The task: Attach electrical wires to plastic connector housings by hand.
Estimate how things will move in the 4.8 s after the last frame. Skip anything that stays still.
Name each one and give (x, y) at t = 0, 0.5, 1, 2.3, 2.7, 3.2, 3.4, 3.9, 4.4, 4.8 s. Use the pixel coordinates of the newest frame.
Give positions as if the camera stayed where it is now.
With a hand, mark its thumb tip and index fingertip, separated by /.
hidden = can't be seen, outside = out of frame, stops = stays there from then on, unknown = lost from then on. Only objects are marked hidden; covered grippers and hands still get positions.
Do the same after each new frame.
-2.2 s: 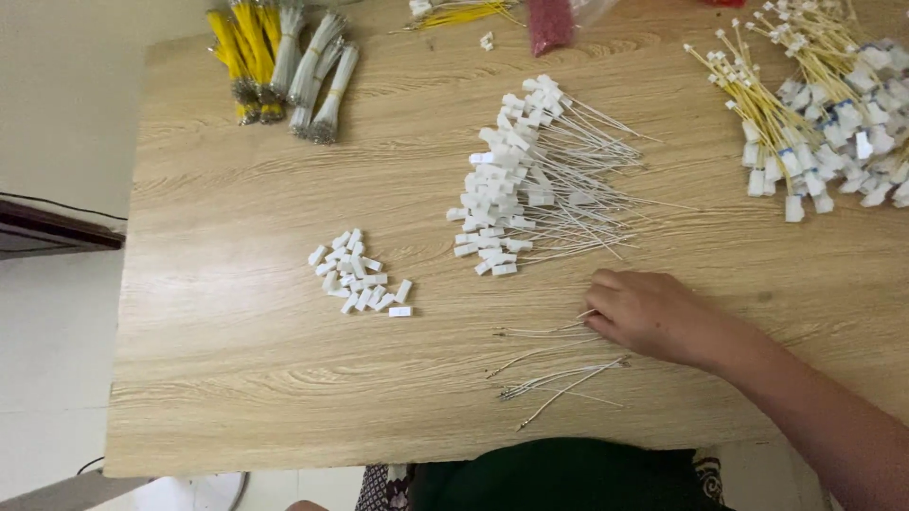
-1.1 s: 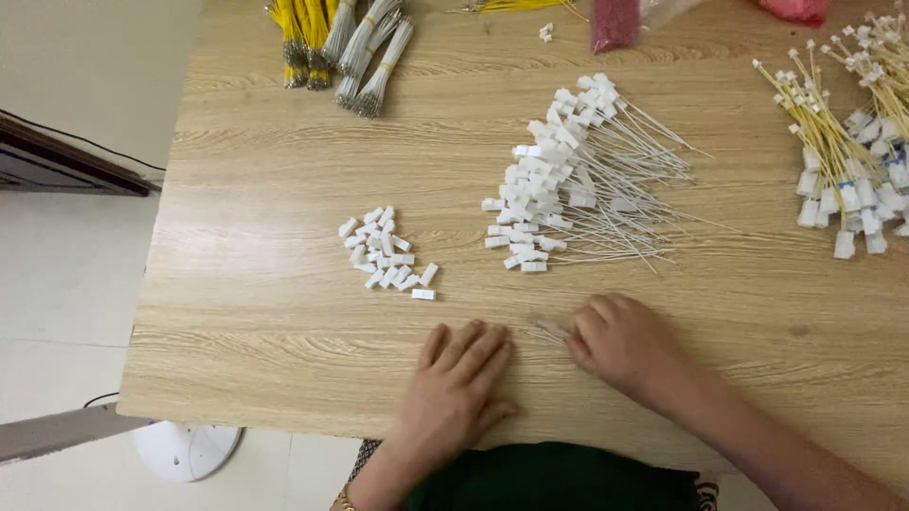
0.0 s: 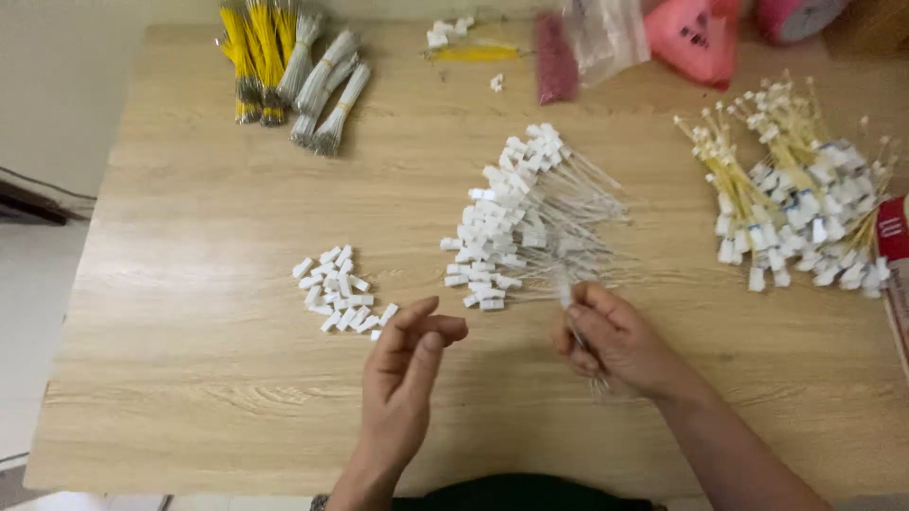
bunch of thin white wires: (579, 335) (562, 305) (544, 275) (545, 255) (547, 256) (543, 262) (537, 262) (528, 264) (610, 216) (589, 228)
white plastic connector housing: hidden hidden hidden (485, 265) (474, 263) (471, 266) (477, 266) (485, 266) (577, 283) (509, 373)
left hand: (436, 338)/(439, 305) (543, 328)/(551, 290) (398, 313)/(386, 299) (486, 264)/(496, 272) (458, 243)/(485, 253) (456, 246)/(485, 254) (461, 250)/(486, 254) (479, 253)/(491, 260) (487, 273)/(475, 261) (386, 338)/(390, 321)
right hand: (574, 316)/(563, 318) (534, 353)/(522, 349) (544, 288)/(542, 279) (515, 271)/(514, 267) (523, 267)/(521, 264) (517, 271)/(518, 271) (508, 274)/(516, 276) (509, 273)/(510, 272) (589, 219)/(578, 225) (576, 237)/(569, 233)

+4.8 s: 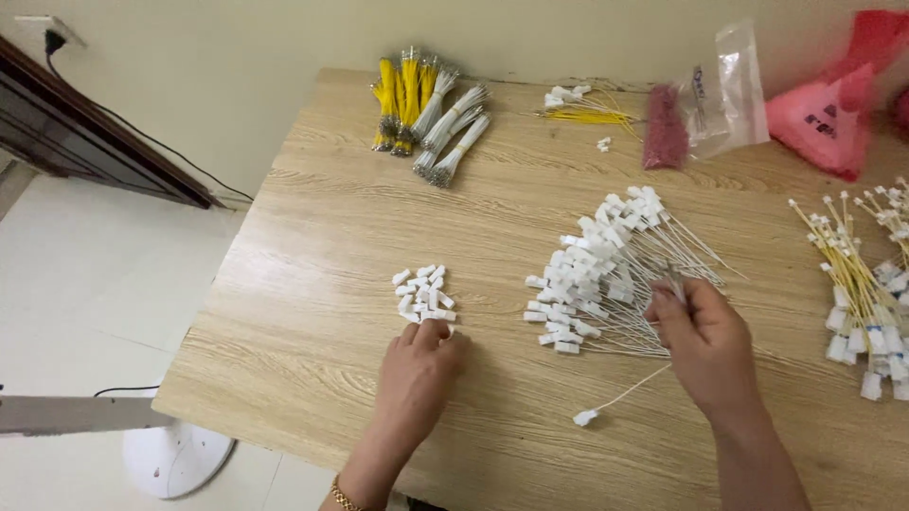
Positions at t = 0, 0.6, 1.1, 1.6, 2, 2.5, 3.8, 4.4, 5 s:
bunch of thin white wires: (677, 291) (635, 319) (633, 309) (615, 316) (617, 317) (608, 314) (646, 323) (634, 332) (623, 322)
white plastic connector housing: hidden (536, 302) (563, 289) (552, 290) (566, 295) (560, 299) hidden hidden hidden
left hand: (457, 361)/(463, 345) (533, 312)/(537, 292) (562, 299)/(572, 273) (557, 295)/(556, 273) (562, 300)/(558, 279) (568, 305)/(562, 289) (445, 339)/(448, 316) (552, 297)/(554, 293) (560, 304)/(567, 286)
right hand: (662, 298)/(654, 292) (615, 322)/(611, 308) (610, 317)/(611, 300) (597, 326)/(606, 310) (593, 325)/(603, 313) (591, 318)/(598, 310) (623, 323)/(604, 314) (605, 336)/(601, 333) (605, 333)/(617, 324)

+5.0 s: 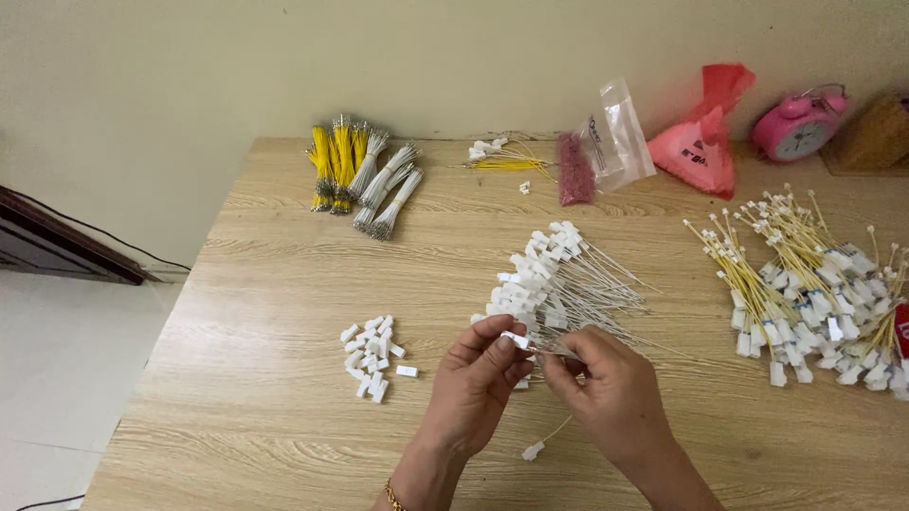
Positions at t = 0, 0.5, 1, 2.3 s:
white plastic connector housing: (406, 370) (406, 370) (406, 370) (536, 355)
left hand: (503, 340)/(508, 323) (514, 348)/(516, 333) (511, 362)/(506, 338) (526, 347)/(531, 344)

